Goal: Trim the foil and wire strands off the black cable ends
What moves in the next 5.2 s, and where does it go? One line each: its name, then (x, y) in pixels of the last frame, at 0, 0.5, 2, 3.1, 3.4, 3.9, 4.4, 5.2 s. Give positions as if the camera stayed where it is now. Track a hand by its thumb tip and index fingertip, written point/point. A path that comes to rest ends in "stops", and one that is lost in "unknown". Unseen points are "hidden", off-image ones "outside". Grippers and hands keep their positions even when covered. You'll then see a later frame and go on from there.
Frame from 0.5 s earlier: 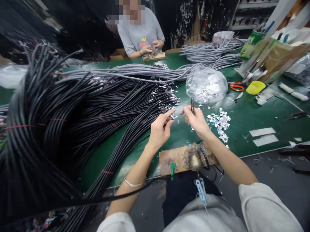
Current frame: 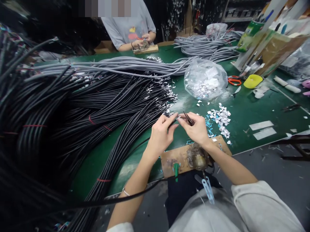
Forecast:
black thread snips: (188, 119) (190, 121) (191, 125) (191, 124) (192, 118) (183, 121) stops
black cable with stripped end: (140, 144) (138, 150) (134, 157) (140, 142) (142, 144) (137, 143) stops
left hand: (175, 124)/(179, 113) (173, 121)/(177, 124) (181, 130)/(176, 143) (177, 126)/(175, 127) (177, 125)/(176, 126) (174, 124)/(171, 126) (172, 124)/(171, 124) (171, 123)/(172, 126)
right hand: (178, 119)/(177, 118) (181, 118)/(179, 116) (181, 125)/(179, 129) (182, 123)/(179, 122) (180, 121)/(180, 123) (179, 124)/(179, 115) (180, 124)/(179, 117) (180, 124)/(179, 120)

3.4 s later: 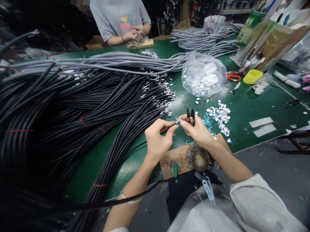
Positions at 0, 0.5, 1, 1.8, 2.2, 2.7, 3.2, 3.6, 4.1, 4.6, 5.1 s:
black thread snips: (191, 117) (181, 120) (179, 120) (179, 121) (192, 117) (186, 131) (192, 123) (181, 120) (179, 122) (190, 121) (188, 130)
black cable with stripped end: (139, 146) (133, 146) (131, 147) (131, 147) (132, 148) (132, 153) (133, 148) (132, 144) (131, 145) (132, 153) (129, 159)
left hand: (176, 125)/(174, 126) (172, 125)/(169, 126) (170, 124)/(169, 124) (169, 124)/(170, 127) (169, 125)/(172, 131) (174, 129)/(171, 143) (172, 125)/(173, 129) (168, 123)/(169, 122) (167, 122)/(169, 125) (168, 121)/(168, 133) (175, 128)/(171, 142)
right hand: (179, 120)/(178, 123) (178, 124)/(177, 115) (178, 124)/(177, 116) (179, 124)/(177, 119) (191, 115)/(181, 114) (186, 129)/(174, 130) (184, 122)/(182, 113) (179, 123)/(181, 117) (178, 126)/(180, 121) (179, 124)/(180, 114) (183, 128)/(174, 127)

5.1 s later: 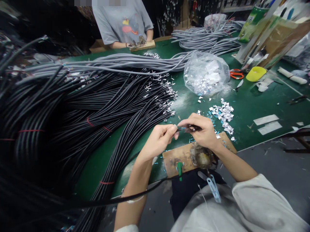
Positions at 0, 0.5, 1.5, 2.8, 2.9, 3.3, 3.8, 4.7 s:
black thread snips: (192, 128) (191, 126) (193, 123) (194, 122) (196, 116) (196, 122) (194, 131) (189, 124)
black cable with stripped end: (135, 157) (132, 162) (140, 157) (139, 147) (140, 146) (143, 144) (141, 152) (135, 148)
left hand: (179, 126)/(175, 140) (180, 125)/(177, 137) (188, 126)/(182, 130) (181, 127)/(178, 129) (181, 126)/(177, 129) (178, 126)/(177, 129) (180, 123)/(179, 129) (173, 126)/(172, 128)
right hand: (187, 126)/(178, 125) (186, 126)/(180, 124) (184, 126)/(188, 114) (184, 121)/(182, 121) (186, 117)/(183, 124) (184, 122)/(182, 123) (184, 129)/(180, 127) (185, 123)/(177, 122)

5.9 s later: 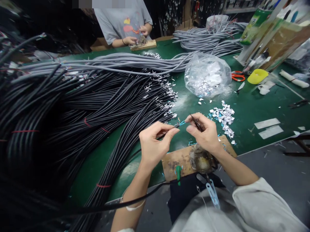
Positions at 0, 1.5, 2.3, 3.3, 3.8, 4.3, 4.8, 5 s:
black thread snips: (197, 123) (195, 125) (203, 122) (189, 125) (190, 125) (191, 126) (199, 122) (200, 120)
black cable with stripped end: (136, 153) (140, 154) (139, 153) (133, 151) (135, 154) (133, 162) (136, 158) (138, 153)
right hand: (184, 126)/(184, 122) (183, 124)/(185, 128) (184, 123)/(183, 124) (183, 125)/(175, 125) (183, 124)/(176, 123) (184, 125)/(178, 123) (181, 127)/(186, 126) (182, 126)/(187, 126)

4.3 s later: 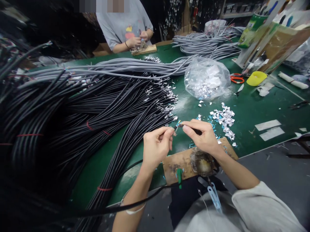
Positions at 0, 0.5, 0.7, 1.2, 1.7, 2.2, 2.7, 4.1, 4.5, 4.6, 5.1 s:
black thread snips: (191, 128) (199, 124) (200, 122) (194, 126) (200, 122) (202, 122) (197, 123) (198, 132) (196, 130) (196, 129) (200, 123)
black cable with stripped end: (134, 165) (137, 161) (139, 155) (139, 164) (138, 163) (139, 161) (139, 157) (140, 155) (140, 159) (140, 160) (141, 156)
left hand: (174, 128)/(175, 137) (180, 132)/(178, 136) (179, 132)/(178, 134) (180, 131)/(178, 145) (179, 129)/(177, 143) (178, 129)/(177, 141) (179, 130)/(179, 136) (177, 129)/(176, 133) (176, 128)/(177, 135) (175, 126)/(177, 136) (181, 132)/(179, 135)
right hand: (184, 128)/(178, 125) (181, 130)/(186, 129) (182, 128)/(187, 128) (183, 126)/(188, 129) (180, 128)/(186, 126) (183, 126)/(184, 124) (181, 128)/(185, 129) (187, 127)/(185, 125) (183, 128)/(183, 129) (185, 127)/(184, 128) (186, 125)/(185, 125)

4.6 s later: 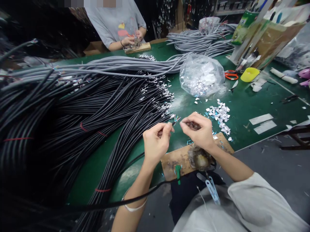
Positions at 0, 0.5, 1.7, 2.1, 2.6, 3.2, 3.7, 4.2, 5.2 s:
black thread snips: (193, 125) (196, 119) (193, 117) (194, 121) (194, 118) (198, 116) (182, 124) (179, 127) (198, 120)
black cable with stripped end: (137, 158) (139, 154) (138, 148) (138, 153) (140, 155) (138, 155) (136, 156) (148, 144) (138, 149)
left hand: (171, 123)/(173, 133) (178, 129)/(176, 132) (174, 127)/(172, 132) (176, 127)/(172, 117) (179, 130)/(185, 119) (177, 126)/(177, 115) (161, 126)/(159, 123) (143, 139)/(143, 134) (176, 125)/(179, 113)
right hand: (181, 124)/(180, 125) (183, 122)/(181, 122) (179, 124)/(178, 123) (180, 126)/(180, 124) (178, 126)/(181, 128) (189, 114)/(185, 114) (178, 124)/(172, 122) (177, 129)/(170, 125) (183, 119)/(180, 116)

